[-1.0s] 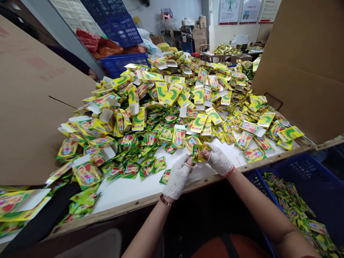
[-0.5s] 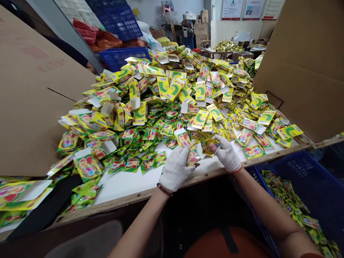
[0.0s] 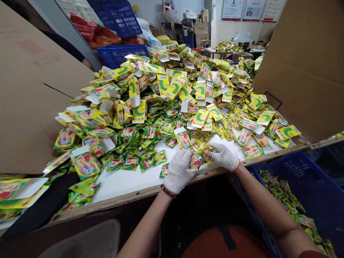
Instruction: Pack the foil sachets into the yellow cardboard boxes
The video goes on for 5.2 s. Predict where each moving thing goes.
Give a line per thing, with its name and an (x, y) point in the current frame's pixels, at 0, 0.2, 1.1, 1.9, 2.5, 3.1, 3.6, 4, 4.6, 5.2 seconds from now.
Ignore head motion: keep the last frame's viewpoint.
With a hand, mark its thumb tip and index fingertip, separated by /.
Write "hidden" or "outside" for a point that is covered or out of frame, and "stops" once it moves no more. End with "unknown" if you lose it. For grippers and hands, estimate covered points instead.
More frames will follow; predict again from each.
yellow cardboard box: (196, 160) (196, 159) (197, 159) (200, 162) (200, 162) (200, 163) (299, 157) hidden hidden hidden
bunch of foil sachets: hidden hidden hidden hidden hidden hidden (206, 150) (206, 150) (196, 154) (206, 149)
left hand: (196, 164)/(193, 154) (196, 163)/(193, 155) (197, 161)/(194, 151) (197, 155)/(195, 153) (196, 152)/(195, 154) (195, 160)/(197, 156) (180, 155)/(180, 151) (186, 159)/(184, 160) (194, 153)/(192, 152) (193, 140)/(177, 130)
right hand: (205, 152)/(204, 153) (201, 151)/(200, 149) (201, 158)/(200, 164) (202, 151)/(204, 153) (200, 152)/(200, 150) (204, 156)/(201, 157) (246, 131)/(233, 135) (205, 151)/(208, 146) (198, 153)/(204, 154) (204, 145)/(206, 143)

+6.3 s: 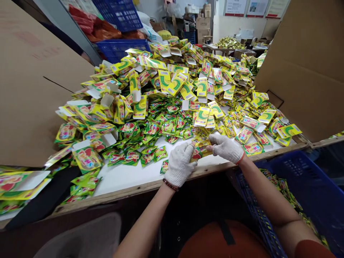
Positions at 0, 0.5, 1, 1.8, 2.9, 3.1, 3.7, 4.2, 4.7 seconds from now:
yellow cardboard box: (196, 152) (198, 150) (197, 158) (197, 160) hidden hidden hidden hidden hidden
bunch of foil sachets: hidden hidden hidden hidden (197, 149) (199, 153) (203, 153) (199, 151) (207, 144)
left hand: (195, 158)/(195, 143) (202, 154)/(196, 139) (195, 154)/(193, 148) (192, 152)/(193, 151) (190, 143)/(190, 145) (188, 146)/(189, 140) (183, 149)/(177, 147) (196, 152)/(196, 156) (200, 139)/(198, 146)
right hand: (205, 149)/(207, 149) (203, 152)/(203, 156) (200, 151)/(200, 150) (197, 150)/(196, 151) (201, 145)/(198, 144) (200, 150)/(197, 145) (205, 152)/(204, 151) (202, 149)/(201, 148) (205, 141)/(205, 139)

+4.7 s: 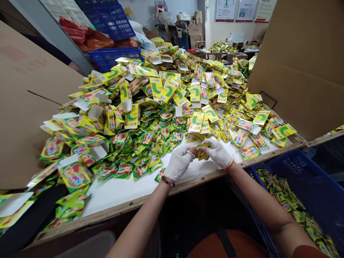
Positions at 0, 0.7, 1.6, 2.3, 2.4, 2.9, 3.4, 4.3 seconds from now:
yellow cardboard box: (196, 123) (195, 124) (195, 143) (195, 160) (194, 161) (195, 163) (196, 162) (196, 166)
bunch of foil sachets: (203, 150) (208, 142) (222, 155) (207, 159) (209, 154) (204, 159) hidden hidden
left hand: (195, 146)/(194, 154) (202, 134)/(196, 125) unknown
right hand: (200, 148)/(201, 146) (211, 138)/(207, 137) (224, 150)/(219, 149) (204, 152)/(206, 152) (206, 148)/(207, 148) (202, 157)/(204, 158) (202, 159)/(198, 158) (198, 156)/(198, 157)

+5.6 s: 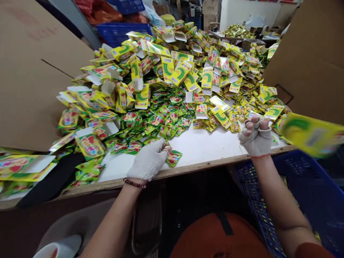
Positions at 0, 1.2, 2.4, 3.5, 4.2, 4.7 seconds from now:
yellow cardboard box: (202, 111) (202, 111) (199, 107) (208, 144) (210, 141) (212, 147)
green foil sachet: (173, 158) (202, 145) hidden hidden hidden hidden
bunch of foil sachets: hidden (236, 129) (217, 143) (216, 139) hidden hidden
left hand: (173, 148)/(170, 149) (202, 142)/(201, 142) (197, 110)/(206, 110) (206, 147)/(204, 140) (207, 146)/(206, 135) (208, 143)/(203, 136)
right hand: (250, 120)/(236, 117) (242, 129)/(238, 128) (216, 140)/(218, 139) (215, 138)/(216, 141) (217, 138)/(213, 136) (218, 136)/(216, 133)

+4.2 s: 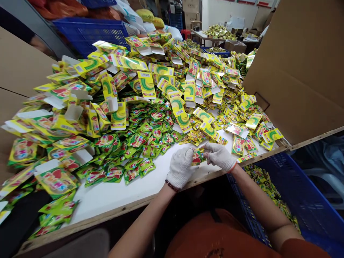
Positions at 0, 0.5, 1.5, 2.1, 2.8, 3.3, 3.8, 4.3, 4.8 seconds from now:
yellow cardboard box: (197, 157) (198, 165) (198, 168) (200, 169) hidden hidden hidden hidden hidden
yellow cardboard box: (209, 130) (209, 130) (209, 130) (209, 130) (209, 130) (209, 130) (209, 130) (209, 135) (209, 143)
bunch of foil sachets: hidden hidden hidden hidden (219, 138) (213, 145) (200, 159) (214, 156) (224, 147)
left hand: (195, 162)/(192, 151) (195, 161)/(190, 153) (193, 158)/(195, 159) (193, 165)/(197, 161) (177, 141)/(173, 137) (184, 153)/(177, 156) (194, 155)/(194, 154) (205, 147)/(209, 144) (206, 138)/(207, 136)
right hand: (203, 155)/(199, 152) (204, 153)/(202, 150) (198, 157)/(197, 159) (203, 163)/(199, 160) (219, 143)/(219, 135) (213, 143)/(213, 143) (201, 158)/(207, 157) (213, 155)/(211, 150) (225, 146)/(221, 139)

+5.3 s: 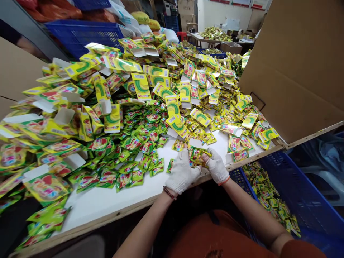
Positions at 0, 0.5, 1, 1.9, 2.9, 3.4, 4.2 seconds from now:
yellow cardboard box: (192, 157) (193, 160) (195, 161) (192, 168) (192, 170) (191, 172) hidden
left hand: (196, 164)/(189, 150) (190, 167)/(192, 150) (193, 166)/(193, 153) (192, 161)/(189, 153) (189, 161)/(192, 161) (189, 167)/(192, 162) (167, 162)/(167, 159)
right hand: (201, 154)/(201, 151) (209, 154)/(210, 154) (202, 154)/(203, 152) (200, 157)/(198, 155) (195, 158)/(195, 161) (201, 161)/(199, 163) (180, 150)/(177, 144)

